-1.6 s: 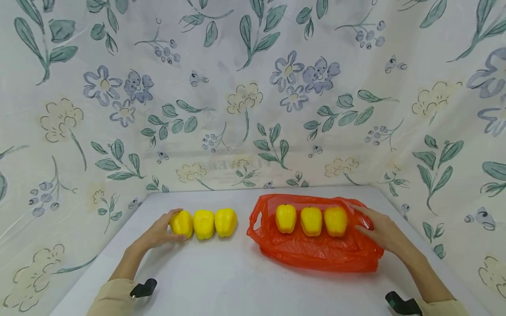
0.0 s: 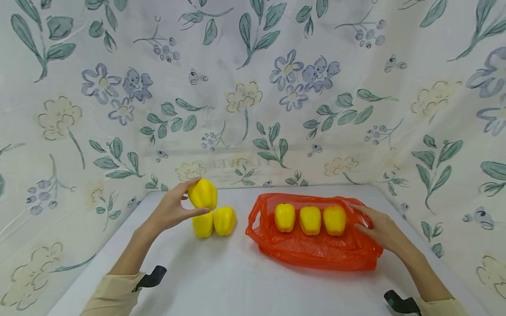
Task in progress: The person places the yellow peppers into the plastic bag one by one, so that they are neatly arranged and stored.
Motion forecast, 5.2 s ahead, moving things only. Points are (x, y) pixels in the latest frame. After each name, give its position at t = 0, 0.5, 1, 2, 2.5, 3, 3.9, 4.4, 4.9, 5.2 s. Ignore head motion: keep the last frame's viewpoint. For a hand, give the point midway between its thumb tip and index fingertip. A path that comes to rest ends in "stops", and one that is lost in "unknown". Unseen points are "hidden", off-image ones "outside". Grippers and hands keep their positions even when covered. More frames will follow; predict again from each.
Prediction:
yellow bell pepper: (202, 195) (219, 196) (235, 197) (279, 206) (298, 211) (314, 222) (329, 233) (338, 238) (341, 241) (342, 244)
left hand: (199, 195) (215, 195) (231, 196) (278, 204) (298, 210) (313, 221) (328, 231) (336, 238) (340, 241) (340, 244)

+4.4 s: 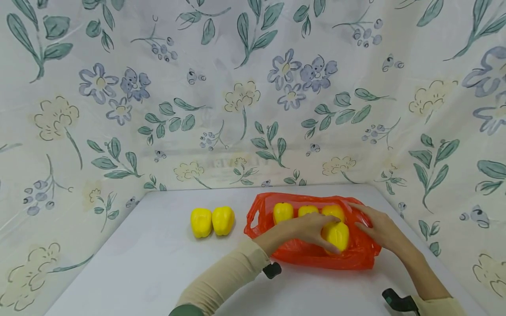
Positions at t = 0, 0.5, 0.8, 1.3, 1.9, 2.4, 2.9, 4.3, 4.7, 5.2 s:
yellow bell pepper: (201, 222) (201, 222) (201, 222) (201, 222) (201, 222) (201, 222) (201, 222) (200, 224) (199, 218) (199, 202)
left hand: (334, 237) (338, 240) (338, 243) (338, 243) (298, 224) (240, 208) (213, 210) (200, 222) (198, 216) (198, 201)

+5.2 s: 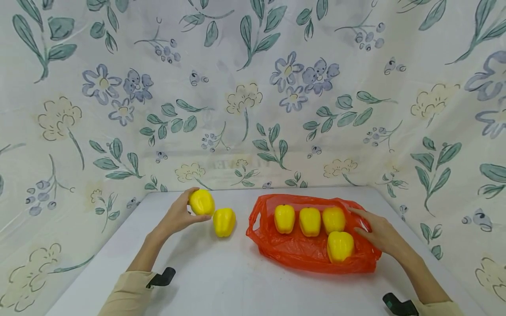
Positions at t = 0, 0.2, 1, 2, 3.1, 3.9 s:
yellow bell pepper: (202, 203) (206, 201) (240, 202) (284, 220) (301, 237) (307, 242)
left hand: (199, 202) (204, 201) (237, 201) (281, 219) (299, 235) (303, 240)

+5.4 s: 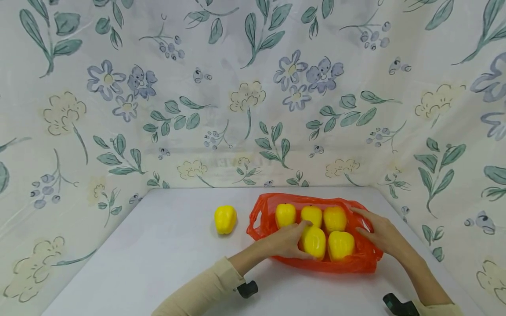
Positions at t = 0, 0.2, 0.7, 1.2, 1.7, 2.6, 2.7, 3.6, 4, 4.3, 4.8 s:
yellow bell pepper: (225, 219) (225, 219) (225, 219) (225, 219) (225, 219) (225, 220) (225, 220) (226, 220) (232, 207) (238, 200) (253, 200)
left hand: (309, 241) (306, 240) (263, 220) (227, 211) (222, 216) (221, 220) (221, 220) (221, 219) (228, 208) (235, 201) (250, 200)

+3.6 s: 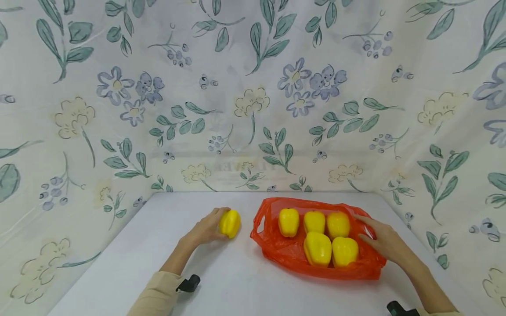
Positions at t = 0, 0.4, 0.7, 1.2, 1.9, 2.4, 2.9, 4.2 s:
yellow bell pepper: (230, 224) (236, 210) (243, 203) (258, 203) (285, 221) (288, 232) (290, 240) hidden
left hand: (225, 223) (232, 211) (239, 205) (255, 204) (280, 220) (285, 231) (287, 239) unknown

